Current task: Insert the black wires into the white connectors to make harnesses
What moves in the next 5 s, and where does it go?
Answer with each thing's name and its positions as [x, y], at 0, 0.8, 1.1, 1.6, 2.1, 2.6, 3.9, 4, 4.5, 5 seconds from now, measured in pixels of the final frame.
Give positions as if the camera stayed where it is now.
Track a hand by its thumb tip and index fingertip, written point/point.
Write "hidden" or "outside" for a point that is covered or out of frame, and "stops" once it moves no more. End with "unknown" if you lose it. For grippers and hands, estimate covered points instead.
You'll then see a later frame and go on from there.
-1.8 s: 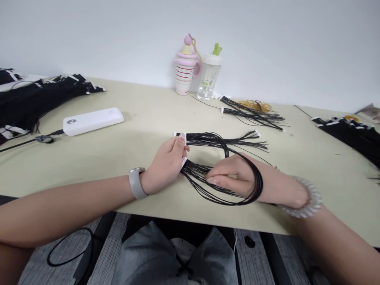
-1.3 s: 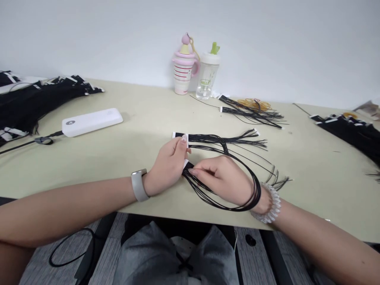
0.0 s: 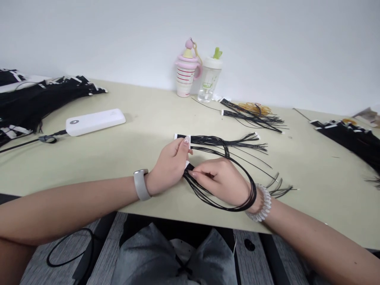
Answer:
black wire harness with white connectors: [208, 171] [209, 171] [208, 171] [209, 171] [210, 175] [197, 172] [198, 186] [198, 185] [199, 186] [192, 166]
left hand: [190, 139]/[188, 156] [190, 139]/[187, 156] [189, 139]/[188, 155] [187, 136]/[185, 155] [187, 139]/[186, 157] [182, 140]/[179, 158] [183, 151]/[178, 170] [183, 152]/[178, 171] [180, 149]/[177, 168] [172, 134]/[172, 153]
right hand: [195, 174]/[205, 186] [194, 172]/[207, 185] [193, 172]/[200, 182] [224, 174]/[229, 179] [284, 112]/[283, 110] [210, 127]/[209, 126] [199, 157]/[200, 162] [199, 157]/[200, 162] [199, 164]/[213, 152] [193, 176]/[209, 188]

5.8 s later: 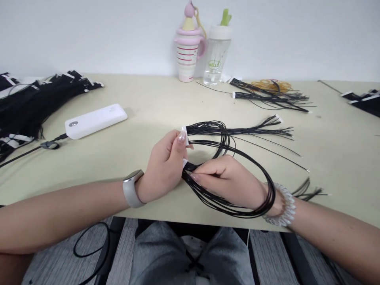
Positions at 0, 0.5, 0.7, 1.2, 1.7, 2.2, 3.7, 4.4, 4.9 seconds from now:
black wire harness with white connectors: [213, 168] [213, 168] [212, 168] [213, 167] [213, 169] [216, 182] [216, 193] [221, 195] [218, 174]
left hand: [184, 133]/[185, 154] [185, 134]/[185, 156] [185, 133]/[184, 154] [185, 133]/[185, 153] [183, 130]/[184, 152] [186, 138]/[186, 161] [195, 148]/[193, 169] [197, 148]/[193, 169] [186, 131]/[186, 152]
right hand: [193, 176]/[215, 187] [195, 176]/[213, 186] [197, 176]/[212, 188] [200, 175]/[211, 186] [287, 98]/[276, 95] [221, 146]/[226, 154] [215, 156]/[212, 161] [215, 156]/[215, 159] [225, 154]/[253, 150]

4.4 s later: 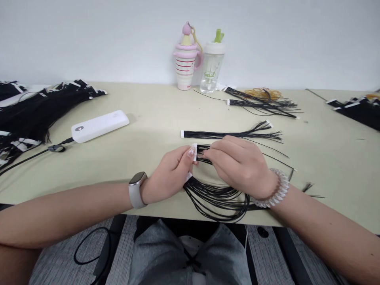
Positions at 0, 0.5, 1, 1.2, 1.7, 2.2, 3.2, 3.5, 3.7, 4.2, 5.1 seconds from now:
black wire harness with white connectors: [215, 190] [212, 172] [209, 164] [209, 165] [210, 169] [210, 172] [212, 177] [212, 177] [213, 178] [213, 179] [211, 182]
left hand: [193, 149]/[190, 168] [184, 134]/[184, 153] [186, 134]/[189, 149] [186, 135]/[190, 149] [186, 134]/[186, 153] [187, 135]/[188, 153] [192, 142]/[187, 161] [191, 141]/[186, 160] [192, 144]/[188, 161] [194, 144]/[188, 162] [191, 145]/[189, 165]
right hand: [210, 156]/[210, 159] [217, 153]/[241, 149] [200, 174]/[213, 183] [196, 171]/[202, 183] [224, 157]/[224, 161] [291, 92]/[291, 67] [211, 149]/[213, 152] [212, 148]/[213, 153] [214, 148]/[217, 154] [214, 147]/[216, 153] [211, 151]/[210, 155]

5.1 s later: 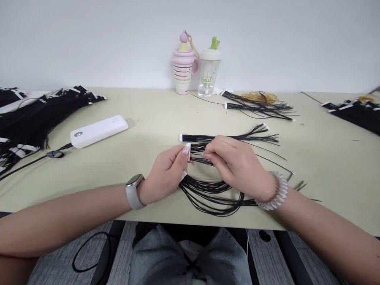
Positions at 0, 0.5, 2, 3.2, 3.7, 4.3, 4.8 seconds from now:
black wire harness with white connectors: [210, 186] [210, 186] [204, 167] [207, 171] [207, 174] [209, 183] [209, 184]
left hand: [189, 149]/[187, 169] [189, 151]/[188, 168] [177, 135]/[178, 154] [182, 136]/[182, 155] [182, 137]/[182, 158] [185, 142]/[182, 163] [186, 142]/[182, 164]
right hand: [209, 155]/[208, 159] [208, 155]/[210, 158] [194, 177]/[208, 188] [224, 158]/[230, 164] [244, 120]/[243, 101] [207, 152]/[204, 157] [207, 155]/[204, 157]

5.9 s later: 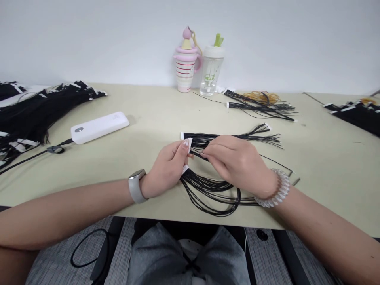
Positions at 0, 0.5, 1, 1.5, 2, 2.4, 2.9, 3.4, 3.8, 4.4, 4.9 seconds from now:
black wire harness with white connectors: [210, 184] [211, 184] [212, 187] [206, 171] [206, 165] [208, 165] [208, 165] [206, 164] [207, 164] [208, 167] [208, 168]
left hand: [189, 141]/[186, 162] [191, 143]/[189, 161] [192, 146]/[188, 165] [178, 131]/[179, 152] [181, 132]/[181, 152] [184, 133]/[187, 150] [183, 133]/[184, 150] [183, 131]/[184, 149] [184, 132]/[184, 150] stops
right hand: [209, 155]/[206, 158] [210, 154]/[206, 155] [207, 156]/[205, 158] [223, 153]/[250, 149] [190, 173]/[194, 182] [188, 171]/[194, 176] [188, 168]/[194, 173] [196, 168]/[196, 170] [195, 168]/[200, 174] [195, 164]/[204, 182] [199, 172]/[205, 186]

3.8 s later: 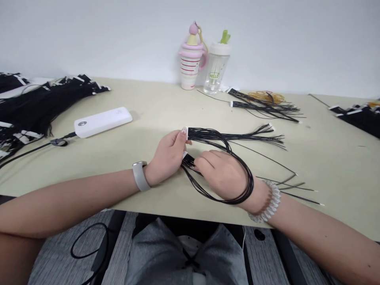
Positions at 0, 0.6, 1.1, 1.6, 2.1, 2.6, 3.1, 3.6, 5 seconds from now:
black wire harness with white connectors: [210, 162] [211, 165] [211, 166] [211, 166] [211, 166] [211, 170] [212, 172] [213, 174] [214, 179]
left hand: [188, 129]/[187, 147] [190, 131]/[190, 148] [188, 131]/[188, 150] [190, 131]/[187, 150] [189, 131]/[190, 149] [189, 131]/[190, 149] [190, 132]/[187, 152] [192, 136]/[191, 153] [195, 140]/[192, 157]
right hand: [197, 166]/[202, 172] [198, 162]/[206, 179] [201, 170]/[207, 183] [203, 175]/[199, 179] [195, 170]/[203, 183] [219, 168]/[222, 174] [296, 95]/[309, 71] [215, 145]/[214, 153] [214, 149]/[211, 151]

